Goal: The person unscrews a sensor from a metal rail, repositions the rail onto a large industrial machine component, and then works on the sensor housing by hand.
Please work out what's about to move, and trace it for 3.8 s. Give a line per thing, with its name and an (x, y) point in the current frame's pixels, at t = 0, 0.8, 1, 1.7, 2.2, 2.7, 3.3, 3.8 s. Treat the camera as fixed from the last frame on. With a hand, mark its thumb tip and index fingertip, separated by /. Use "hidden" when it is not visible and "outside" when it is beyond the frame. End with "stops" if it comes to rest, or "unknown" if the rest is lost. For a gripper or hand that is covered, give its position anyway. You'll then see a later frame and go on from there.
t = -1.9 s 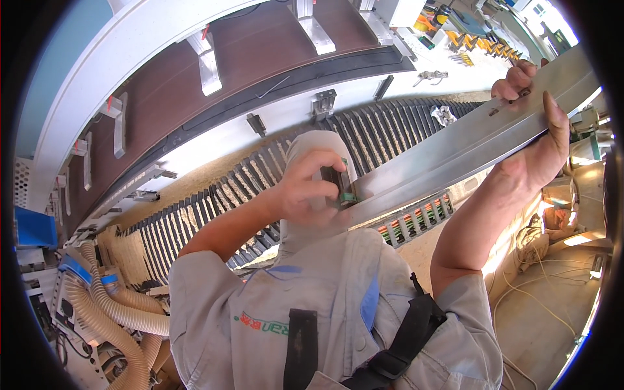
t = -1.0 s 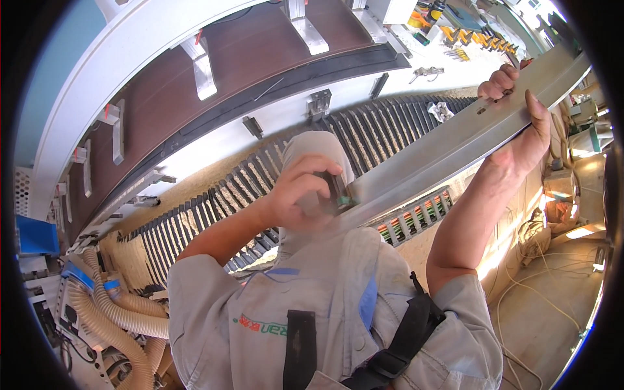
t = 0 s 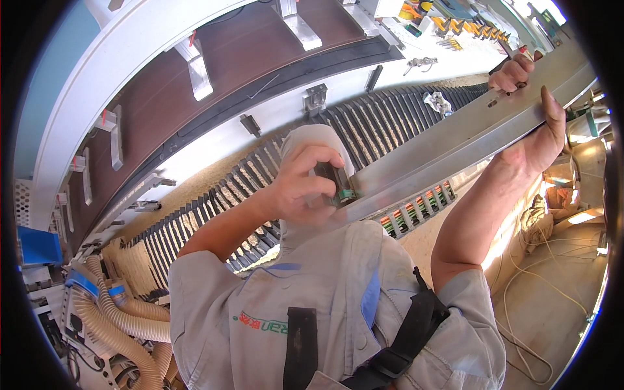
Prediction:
aluminium rail with green bearing blocks: (468, 140) (472, 138) (474, 144) (458, 124) (449, 118) (451, 127) (448, 139) (449, 136)
silver hex key: (264, 86) (264, 86) (264, 86) (264, 86) (272, 83) (287, 105) (328, 172) (333, 177)
left hand: (331, 202)/(330, 192) (317, 180)/(317, 136) (321, 175)/(333, 141) (308, 144)/(313, 139) (269, 86)/(266, 82) (319, 169)/(323, 153) (345, 180)/(343, 173) (351, 185)/(350, 180)
right hand: (550, 101)/(540, 60) (565, 125)/(562, 67) (572, 149)/(571, 70) (551, 108)/(544, 34) (525, 87)/(519, 33) (529, 106)/(524, 54) (531, 128)/(538, 68) (530, 119)/(536, 67)

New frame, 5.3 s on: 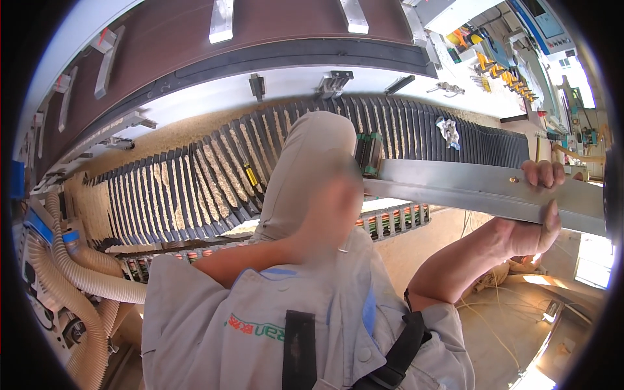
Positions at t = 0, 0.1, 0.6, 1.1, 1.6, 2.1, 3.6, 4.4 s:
aluminium rail with green bearing blocks: (478, 188) (477, 189) (476, 190) (479, 198) (498, 187) (433, 132) (322, 83) (323, 87)
silver hex key: hidden (340, 196) (337, 189) (323, 198) (237, 119) (248, 52) (239, 58) (239, 58)
left hand: (349, 198)/(353, 191) (345, 199)/(348, 191) (328, 183)/(340, 175) (326, 205)/(331, 195) (235, 127)/(235, 124) (244, 57)/(245, 53) (250, 90)/(245, 81) (246, 99)/(256, 77)
right hand: (553, 211)/(567, 174) (553, 211)/(566, 174) (552, 214)/(567, 176) (552, 223)/(574, 187) (582, 205)/(587, 178) (499, 113)/(502, 107) (384, 70)/(382, 69) (387, 70)/(386, 74)

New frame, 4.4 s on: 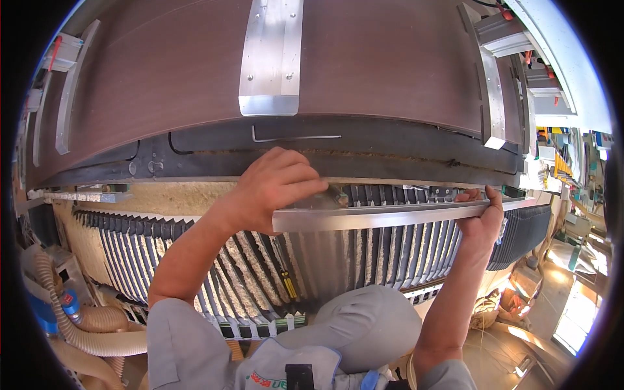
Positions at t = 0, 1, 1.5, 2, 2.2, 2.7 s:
aluminium rail with green bearing blocks: (415, 214) (414, 218) (413, 216) (410, 214) (411, 213) (402, 201)
left hand: (300, 213)/(323, 182) (301, 214)/(323, 181) (304, 212)/(323, 183) (299, 215)/(323, 183) (301, 212)/(323, 182) (291, 209)/(311, 177)
right hand: (485, 185)/(481, 188) (488, 187)/(483, 191) (487, 188)/(481, 193) (484, 187)/(479, 193) (485, 186)/(477, 190) (489, 185)/(469, 183)

